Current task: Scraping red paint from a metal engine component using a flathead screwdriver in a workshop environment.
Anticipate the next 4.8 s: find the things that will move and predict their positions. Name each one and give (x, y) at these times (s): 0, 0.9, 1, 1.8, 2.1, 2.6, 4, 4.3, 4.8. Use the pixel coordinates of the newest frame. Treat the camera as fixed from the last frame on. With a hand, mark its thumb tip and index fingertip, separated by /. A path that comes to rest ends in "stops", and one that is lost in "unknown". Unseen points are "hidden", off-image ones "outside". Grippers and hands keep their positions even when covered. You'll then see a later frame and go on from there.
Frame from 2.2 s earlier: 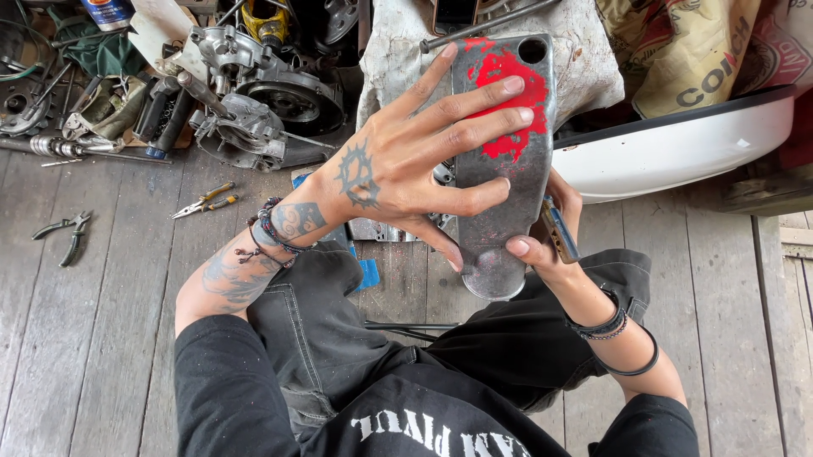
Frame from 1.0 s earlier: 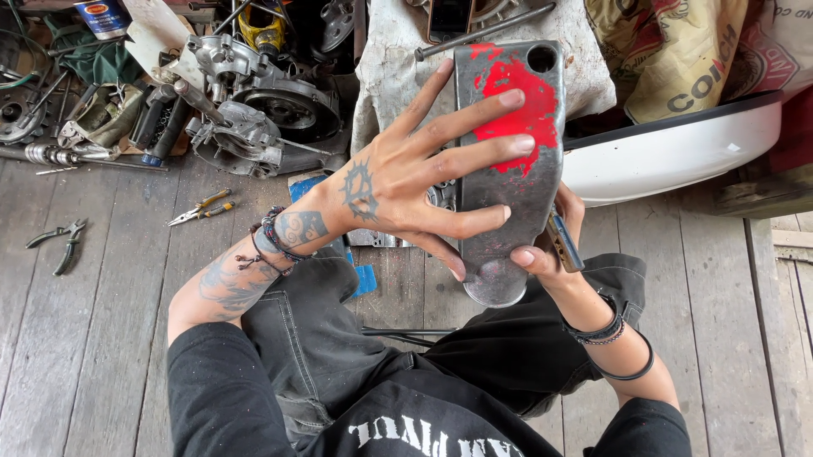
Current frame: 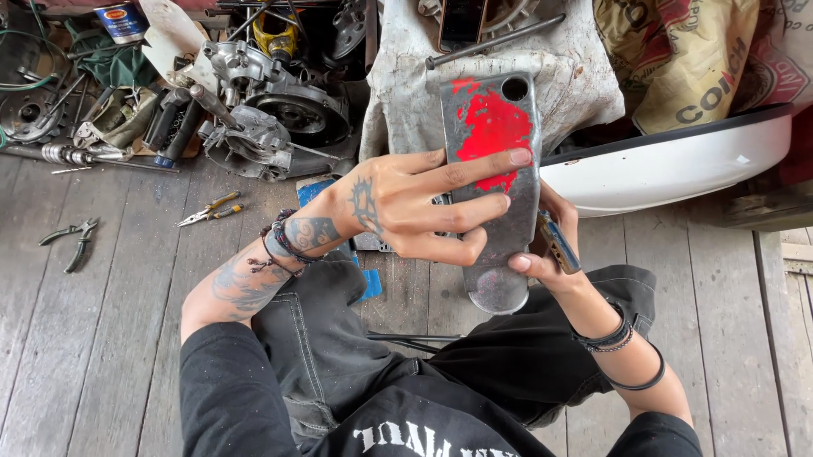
grey metal housing with red paint patch: (493, 190) (491, 196) (488, 196) (512, 187) (536, 168) (483, 165) (469, 141) (477, 145) (476, 139)
flathead screwdriver with blue and amber handle: (553, 232) (553, 238) (552, 236) (568, 240) (575, 240) (650, 203) (597, 309) (602, 308) (567, 257)
left hand: (483, 223)/(467, 236) (484, 232)/(485, 239) (484, 231)/(484, 239) (475, 213)/(479, 212) (498, 207)/(508, 71) (451, 177)/(474, 64) (474, 200)/(422, 42) (481, 198)/(427, 51) (490, 160)/(436, 57)
right hand: (515, 254)/(505, 190) (519, 257)/(511, 211) (518, 258)/(505, 207) (533, 257)/(550, 191) (549, 242)/(576, 174) (678, 190)/(637, 105) (563, 257)/(558, 231) (569, 252)/(556, 226) (539, 191)/(537, 169)

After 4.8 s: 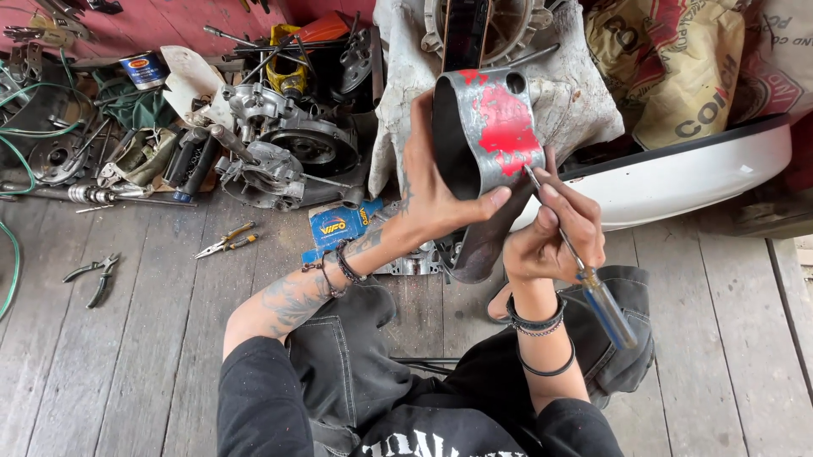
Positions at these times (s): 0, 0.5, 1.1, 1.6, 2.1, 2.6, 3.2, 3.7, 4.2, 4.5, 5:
grey metal housing with red paint patch: (492, 168) (487, 174) (484, 167) (490, 169) (488, 174) (486, 174) (491, 180) (494, 187) (493, 190) (496, 193) (485, 187)
flathead screwdriver with blue and amber handle: (586, 273) (587, 276) (578, 259) (619, 273) (622, 270) (594, 255) (635, 248) (645, 259) (646, 273) (652, 277) (625, 263)
left hand: (507, 186)/(451, 96) (491, 175)/(460, 103) (500, 176)/(445, 101) (501, 190)/(454, 96) (503, 195)/(466, 100) (507, 193)/(458, 103) (501, 196)/(470, 103) (503, 207)/(478, 108) (495, 219)/(485, 110) (497, 223)/(492, 113) (497, 206)/(475, 108)
right hand: (555, 213)/(550, 192) (545, 230)/(535, 205) (545, 202)/(539, 181) (568, 220)/(553, 194) (565, 213)/(549, 199) (555, 190)/(539, 180) (575, 214)/(548, 197) (585, 223)/(555, 206) (564, 241)/(545, 215) (569, 244)/(549, 221) (554, 222)/(538, 201)

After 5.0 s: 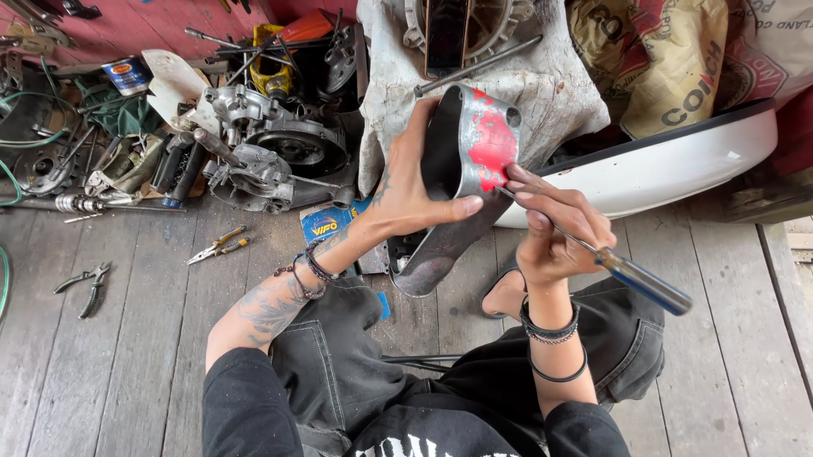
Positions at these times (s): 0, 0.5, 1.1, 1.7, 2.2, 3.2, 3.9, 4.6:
flathead screwdriver with blue and amber handle: (602, 256) (582, 245) (599, 237) (610, 219) (602, 230) (608, 229) (609, 231) (595, 282)
left hand: (475, 203)/(452, 104) (469, 187)/(439, 104) (467, 197)/(452, 112) (467, 195)/(447, 109) (472, 196)/(446, 107) (468, 195)/(446, 107) (470, 198)/(451, 104) (473, 218)/(441, 99)
right hand: (530, 218)/(515, 197) (523, 199)/(510, 181) (532, 211)/(512, 194) (545, 197)/(518, 184) (537, 197)/(516, 185) (543, 197)/(516, 185) (553, 201)/(524, 185) (539, 246)/(522, 215)

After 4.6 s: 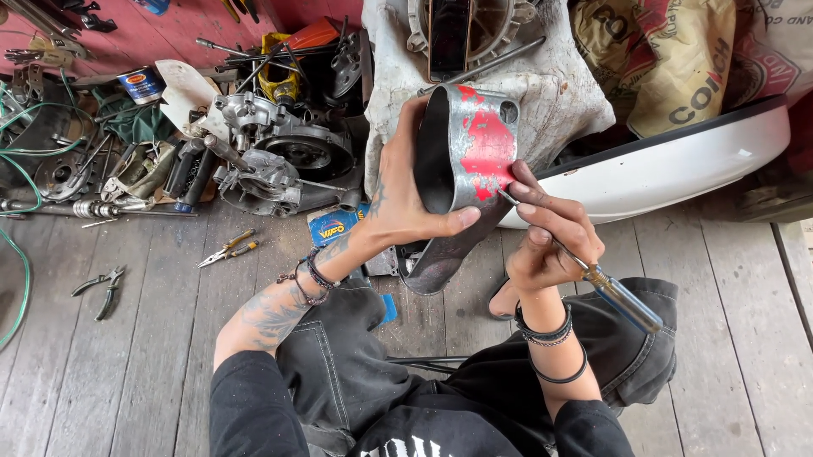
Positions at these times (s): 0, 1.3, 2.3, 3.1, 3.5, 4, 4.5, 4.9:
grey metal housing with red paint patch: (464, 182) (462, 189) (462, 188) (464, 195) (461, 192) (461, 186) (461, 190) (460, 210)
flathead screwdriver with blue and amber handle: (592, 273) (608, 263) (594, 273) (599, 265) (596, 270) (576, 271) (595, 251) (574, 255)
left hand: (472, 213)/(439, 97) (467, 215)/(450, 109) (466, 213)/(445, 110) (472, 215)/(457, 118) (471, 212)/(455, 117) (472, 201)/(440, 109) (471, 209)/(449, 115) (477, 228)/(464, 132)
right hand: (536, 238)/(520, 209) (537, 236)/(512, 217) (524, 240)/(506, 215) (531, 233)/(510, 211) (522, 235)/(506, 213) (513, 223)/(501, 199) (526, 223)/(505, 201) (506, 215)/(493, 196)

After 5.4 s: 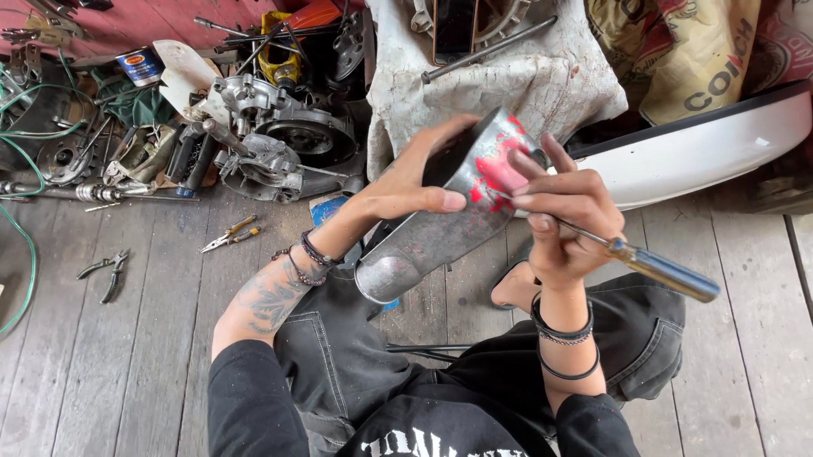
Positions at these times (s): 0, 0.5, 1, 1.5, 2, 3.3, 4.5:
grey metal housing with red paint patch: (453, 209) (442, 221) (442, 223) (443, 217) (441, 224) (449, 227) (444, 161)
flathead screwdriver with blue and amber handle: (617, 249) (608, 251) (606, 259) (605, 238) (599, 259) (629, 264) (592, 251)
left hand: (467, 202)/(493, 123) (475, 217)/(509, 141) (473, 219)/(506, 142) (470, 207)/(506, 146) (473, 214)/(500, 145) (464, 225)/(501, 151) (442, 163)/(427, 84)
right hand: (534, 220)/(516, 202) (532, 226)/(554, 223) (532, 229)/(554, 226) (531, 204)/(550, 206) (522, 222)/(544, 220) (566, 209)/(591, 231) (569, 198)/(585, 208)

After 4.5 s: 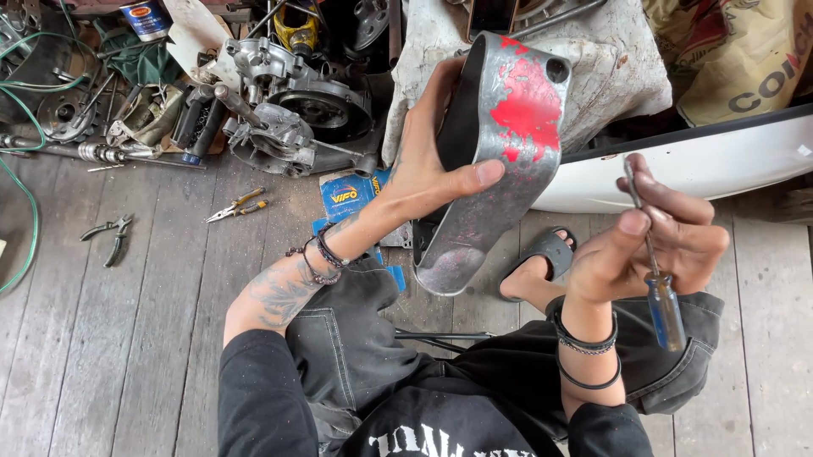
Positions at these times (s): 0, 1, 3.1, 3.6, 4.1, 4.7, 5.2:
grey metal housing with red paint patch: (495, 159) (526, 178) (374, 190) (365, 159) (358, 140) (455, 166) (464, 161)
flathead screwdriver with blue and amber handle: (657, 275) (657, 322) (611, 221) (555, 167) (585, 80) (650, 258) (613, 270)
left hand: (497, 163)/(482, 68) (530, 228)/(509, 80) (346, 221)/(368, 144) unknown
right hand: (639, 216)/(649, 225) (607, 264)/(620, 274) (596, 192)/(606, 194) (574, 157)/(586, 166) (549, 59)/(549, 55) (597, 247)/(546, 213) (562, 249)/(546, 221)

